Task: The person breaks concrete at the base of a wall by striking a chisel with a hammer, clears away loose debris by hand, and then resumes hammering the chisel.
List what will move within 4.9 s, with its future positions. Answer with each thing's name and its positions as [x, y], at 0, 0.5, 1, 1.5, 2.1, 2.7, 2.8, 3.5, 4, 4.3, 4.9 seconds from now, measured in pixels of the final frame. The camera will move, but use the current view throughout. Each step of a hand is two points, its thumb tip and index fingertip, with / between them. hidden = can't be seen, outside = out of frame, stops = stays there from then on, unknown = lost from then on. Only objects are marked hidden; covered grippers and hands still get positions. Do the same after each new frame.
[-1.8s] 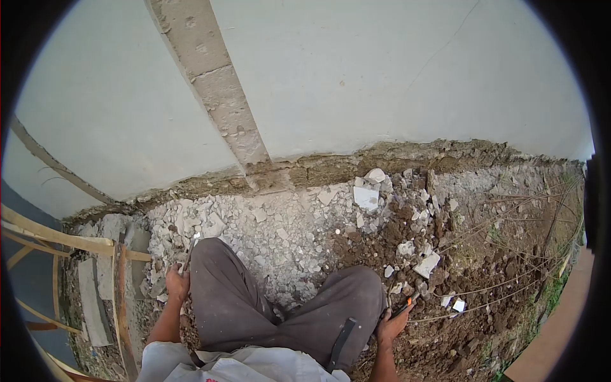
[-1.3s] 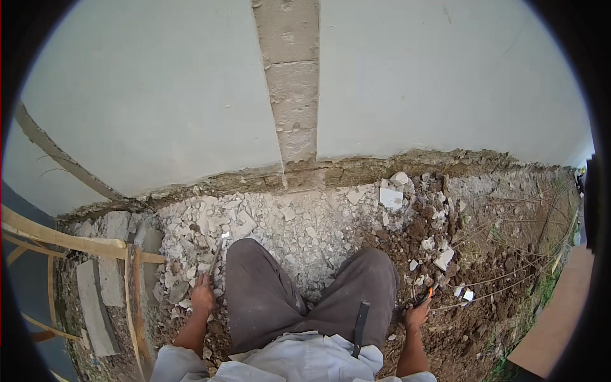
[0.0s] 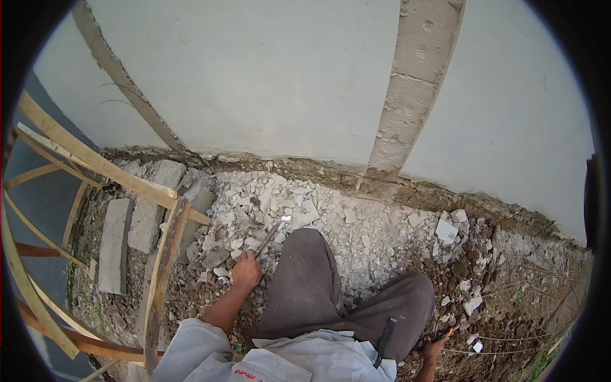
hammer with orange and black handle: [443, 336] [444, 336] [445, 338] [446, 335] [468, 322] [557, 234] [525, 179] [432, 243] [415, 247] stops
right hand: [426, 342]/[447, 336] [428, 341]/[449, 334] [429, 332]/[447, 330] [437, 340]/[453, 334] [471, 313]/[463, 321] [578, 230]/[560, 217] [529, 145]/[515, 145] [431, 228]/[428, 234] [410, 257]/[422, 245] [419, 256]/[427, 251] [418, 258]/[420, 254]

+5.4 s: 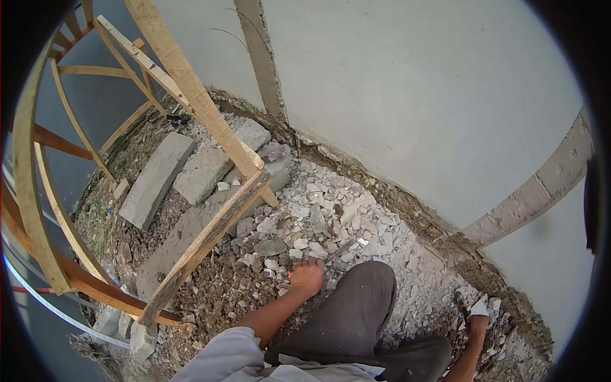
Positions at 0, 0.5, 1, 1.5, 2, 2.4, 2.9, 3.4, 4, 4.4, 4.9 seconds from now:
hammer with orange and black handle: [465, 313] [465, 312] [466, 311] [462, 314] [473, 318] [488, 336] [477, 366] [454, 349] [446, 349] [438, 317] [439, 318]
chisel with orange hand guard: [334, 255] [331, 255] [335, 253] [334, 256] [334, 279] [379, 291] [436, 288] [441, 275] [443, 276] [446, 272] [446, 269]
left hand: [315, 273]/[314, 267] [317, 272]/[316, 266] [323, 269]/[322, 259] [323, 269]/[322, 261] [339, 294]/[336, 291] [383, 299]/[381, 295] [442, 284]/[440, 287] [446, 270]/[444, 273] [450, 274]/[447, 276] [453, 267]/[451, 270] [456, 259]/[451, 265]
right hand: [469, 320]/[471, 320] [469, 319]/[470, 320] [472, 318]/[472, 317] [462, 322]/[461, 322] [459, 320]/[456, 325] [478, 332]/[475, 333] [473, 352]/[467, 356] [441, 345]/[441, 347] [435, 342]/[436, 344] [432, 322]/[430, 327] [431, 319]/[429, 325]

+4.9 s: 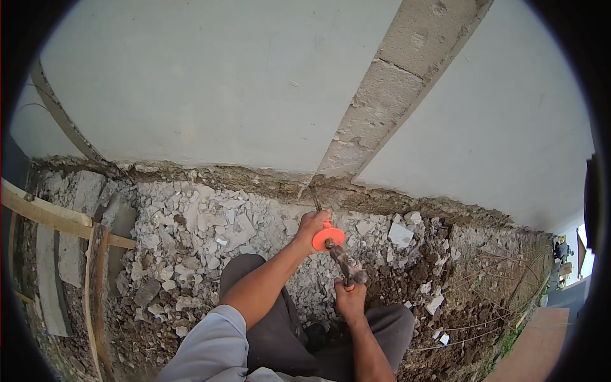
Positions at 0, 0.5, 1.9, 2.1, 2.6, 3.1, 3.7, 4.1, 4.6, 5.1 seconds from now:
hammer with orange and black handle: [347, 277] [353, 277] [348, 273] [388, 292] [361, 285] [392, 311] [434, 327] [408, 289] [371, 278] [397, 329]
chisel with orange hand guard: [324, 223] [321, 227] [325, 219] [328, 217] [327, 216] [332, 227] [336, 221] [344, 212] [335, 214] [329, 223]
left hand: [329, 206]/[327, 215] [325, 206]/[326, 215] [330, 207]/[331, 218] [329, 202]/[330, 214] [328, 205]/[327, 212] [336, 213]/[332, 219] [333, 204]/[335, 213] [341, 198]/[341, 204] [328, 201]/[330, 205] [331, 210]/[330, 214]
right hand: [338, 282]/[340, 289] [340, 284]/[345, 292] [335, 282]/[340, 291] [361, 292]/[365, 298] [348, 291]/[349, 302] [370, 304]/[369, 312] [413, 301]/[404, 307] [383, 286]/[382, 297] [351, 286]/[354, 292] [368, 301]/[366, 306]

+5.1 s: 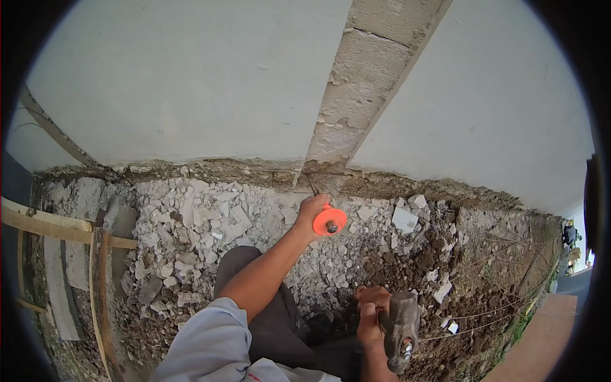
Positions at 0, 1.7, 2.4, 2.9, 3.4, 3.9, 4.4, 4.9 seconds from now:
hammer with orange and black handle: [394, 327] [339, 262] [420, 328] [431, 305] [399, 285] [435, 317] [425, 294] [441, 291]
chisel with orange hand guard: [325, 211] [320, 205] [328, 210] [331, 207] [329, 206] [332, 210] [332, 211] [341, 211]
right hand: [362, 296]/[361, 300] [326, 271]/[334, 279] [412, 301]/[395, 306] [408, 284]/[401, 290] [372, 277]/[374, 289] [414, 294]/[404, 304] [405, 282]/[398, 292] [428, 277]/[418, 289]

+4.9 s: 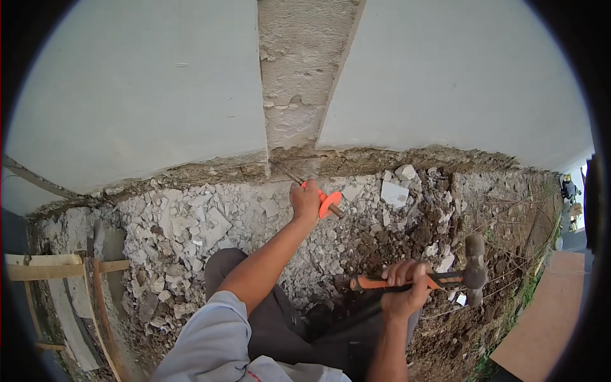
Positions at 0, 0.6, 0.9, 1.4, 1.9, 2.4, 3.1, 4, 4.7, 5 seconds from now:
hammer with orange and black handle: [437, 280] [421, 290] [378, 260] [344, 260] [381, 289] [343, 263] [383, 326] [371, 331] [318, 242] [338, 270]
chisel with orange hand guard: [320, 197] [315, 192] [314, 194] [300, 198] [309, 197] [301, 193] [306, 193] [296, 195] [291, 193] [312, 203]
left hand: [312, 177]/[311, 185] [306, 173]/[307, 181] [309, 178]/[310, 185] [299, 181]/[299, 188] [309, 183]/[307, 190] [301, 176]/[303, 182] [308, 178]/[307, 186] [297, 177]/[298, 183] [292, 175]/[293, 179] [314, 191]/[313, 195]
right hand: [421, 266]/[411, 280] [409, 257]/[403, 269] [356, 264]/[359, 272] [326, 269]/[329, 282] [351, 290]/[354, 298] [327, 268]/[330, 277] [361, 290]/[364, 286] [333, 292]/[340, 290] [318, 258]/[327, 263] [323, 279]/[331, 281]

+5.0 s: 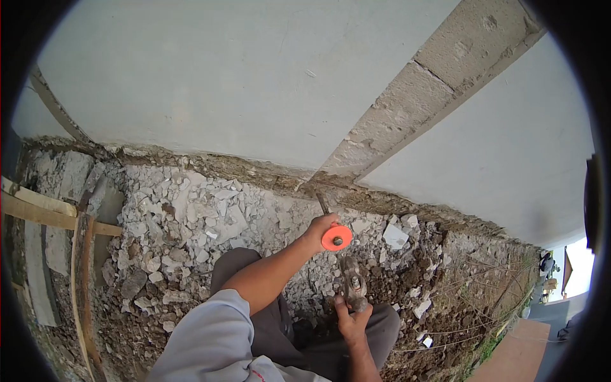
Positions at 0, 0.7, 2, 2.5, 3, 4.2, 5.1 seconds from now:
hammer with orange and black handle: [352, 291] [368, 356] [334, 276] [338, 278] [314, 326] [305, 311] [306, 330]
chisel with orange hand guard: [332, 227] [332, 231] [322, 222] [325, 222] [324, 223] [310, 218] [308, 212]
left hand: [337, 217]/[334, 221] [340, 215]/[341, 219] [334, 208]/[334, 212] [336, 207]/[336, 211] [336, 206]/[336, 211] [325, 201]/[327, 207] [324, 198]/[324, 204]
right hand: [339, 297]/[343, 300] [354, 324]/[362, 325] [339, 286]/[346, 282] [336, 289]/[344, 286] [323, 309]/[331, 311] [318, 301]/[331, 301] [312, 299]/[323, 292]

